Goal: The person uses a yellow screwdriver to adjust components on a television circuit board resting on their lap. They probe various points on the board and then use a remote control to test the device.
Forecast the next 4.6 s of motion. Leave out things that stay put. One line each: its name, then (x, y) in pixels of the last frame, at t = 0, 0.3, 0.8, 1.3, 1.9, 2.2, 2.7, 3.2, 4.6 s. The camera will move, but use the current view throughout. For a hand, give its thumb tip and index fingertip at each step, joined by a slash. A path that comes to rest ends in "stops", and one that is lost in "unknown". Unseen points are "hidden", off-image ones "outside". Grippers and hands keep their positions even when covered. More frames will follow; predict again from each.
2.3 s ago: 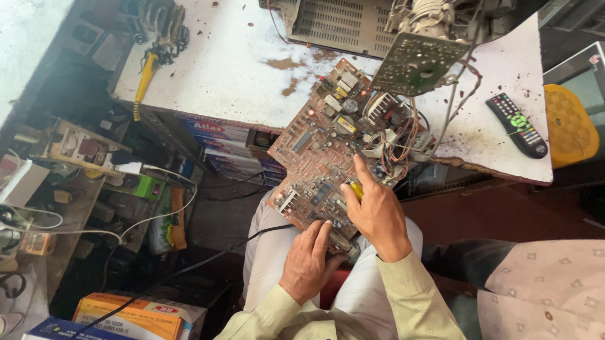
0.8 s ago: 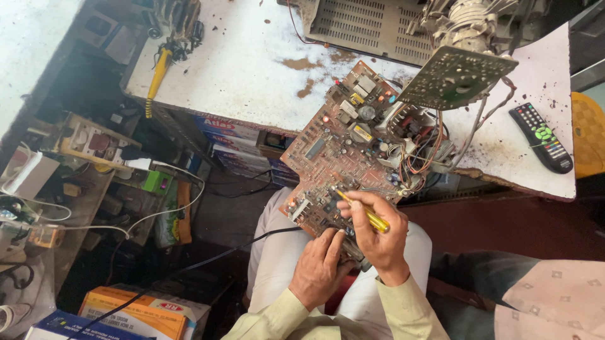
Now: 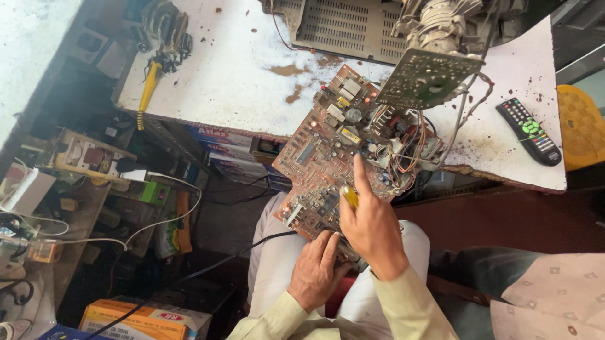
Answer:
yellow screwdriver: (351, 197) (317, 166) (386, 225) (371, 207) (357, 214) (345, 180) (348, 185) (349, 204) (423, 223)
right hand: (344, 196)/(363, 155) (314, 169)/(324, 127) (368, 204)/(354, 204) (366, 198)/(387, 162) (345, 208)/(365, 172) (339, 181)/(380, 148) (343, 186)/(373, 153) (336, 197)/(343, 186) (424, 226)/(428, 211)

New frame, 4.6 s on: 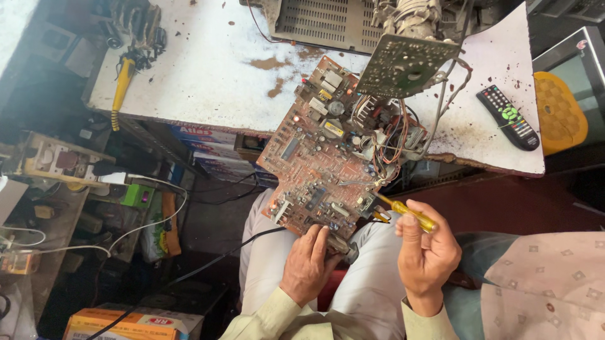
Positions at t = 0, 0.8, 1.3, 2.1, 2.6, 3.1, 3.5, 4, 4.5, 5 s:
yellow screwdriver: (406, 212) (424, 213) (337, 215) (368, 205) (383, 231) (355, 188) (358, 183) (357, 185) (355, 187) (353, 188)
right hand: (408, 214)/(411, 199) (414, 210)/(406, 207) (320, 210)/(323, 189) (359, 193)/(366, 178) (374, 213)/(380, 205) (349, 193)/(360, 177) (351, 182)/(362, 171) (353, 189)/(359, 176) (352, 192)/(368, 164) (349, 193)/(366, 168)

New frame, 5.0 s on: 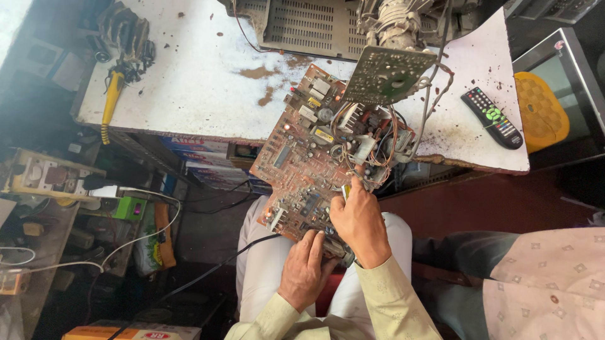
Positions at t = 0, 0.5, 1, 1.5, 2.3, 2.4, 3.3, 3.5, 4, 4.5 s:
yellow screwdriver: (346, 191) (345, 190) (348, 187) (353, 181) (355, 181) (355, 181) (353, 186) (348, 196) (341, 238) (341, 240)
right hand: (343, 196)/(358, 170) (341, 193)/(363, 165) (346, 192)/(357, 172) (348, 187)/(357, 178) (352, 185)/(364, 172) (353, 186)/(364, 172) (350, 189)/(362, 171) (344, 199)/(361, 174) (329, 232)/(334, 231) (329, 234)/(334, 232)

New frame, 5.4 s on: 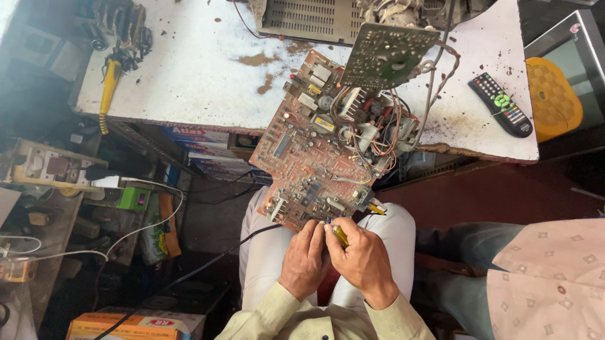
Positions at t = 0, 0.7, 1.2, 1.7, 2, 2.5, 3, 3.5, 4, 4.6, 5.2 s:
yellow screwdriver: (340, 235) (398, 218) (415, 206) (393, 194) (391, 193) (386, 195) (381, 191) (379, 187) stops
right hand: (327, 229)/(334, 225) (386, 207)/(393, 199) (405, 207)/(423, 199) (385, 194)/(400, 183) (380, 192)/(396, 182) (370, 189)/(393, 187) (377, 191)/(393, 175) (381, 190)/(388, 177) (377, 188)/(387, 176) stops

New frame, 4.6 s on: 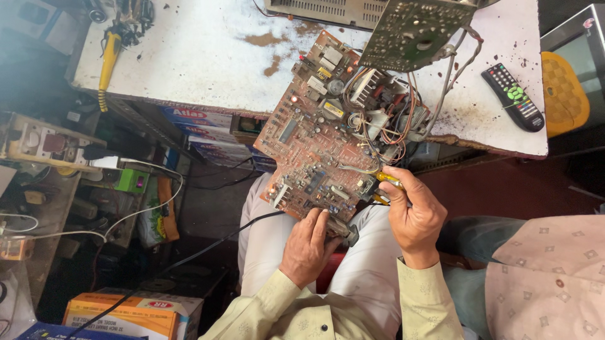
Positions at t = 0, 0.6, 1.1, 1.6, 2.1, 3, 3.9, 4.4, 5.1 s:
yellow screwdriver: (385, 177) (385, 177) (390, 182) (353, 227) (343, 231) stops
right hand: (382, 180)/(392, 167) (382, 180)/(391, 167) (388, 183)/(399, 171) (342, 223)/(344, 205) (328, 228)/(332, 215) stops

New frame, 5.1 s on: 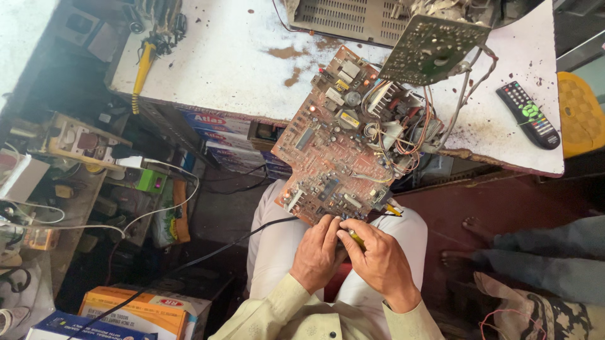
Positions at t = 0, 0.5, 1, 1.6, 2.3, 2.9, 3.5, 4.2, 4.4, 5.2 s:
yellow screwdriver: (356, 239) (358, 239) (350, 207) (329, 162) (363, 237) (349, 214) (350, 215) (354, 183) (365, 179) (306, 168)
brown television circuit board: (344, 144) (344, 145) (346, 146) (341, 148) (343, 141) (367, 112) (366, 110) stops
left hand: (347, 248)/(337, 217) (346, 248)/(338, 218) (350, 252)/(338, 220) (348, 253)/(337, 219) (297, 239)/(304, 188) (288, 156)/(310, 95) (304, 162)/(302, 103) (314, 159)/(301, 107) (310, 170)/(298, 102) (290, 161)/(299, 105)
right hand: (341, 235)/(345, 222) (340, 233)/(347, 227) (334, 199)/(335, 179) (318, 158)/(321, 128) (342, 228)/(346, 217) (339, 219)/(341, 196) (339, 215)/(344, 202) (342, 178)/(355, 147) (351, 170)/(361, 156) (301, 163)/(308, 153)

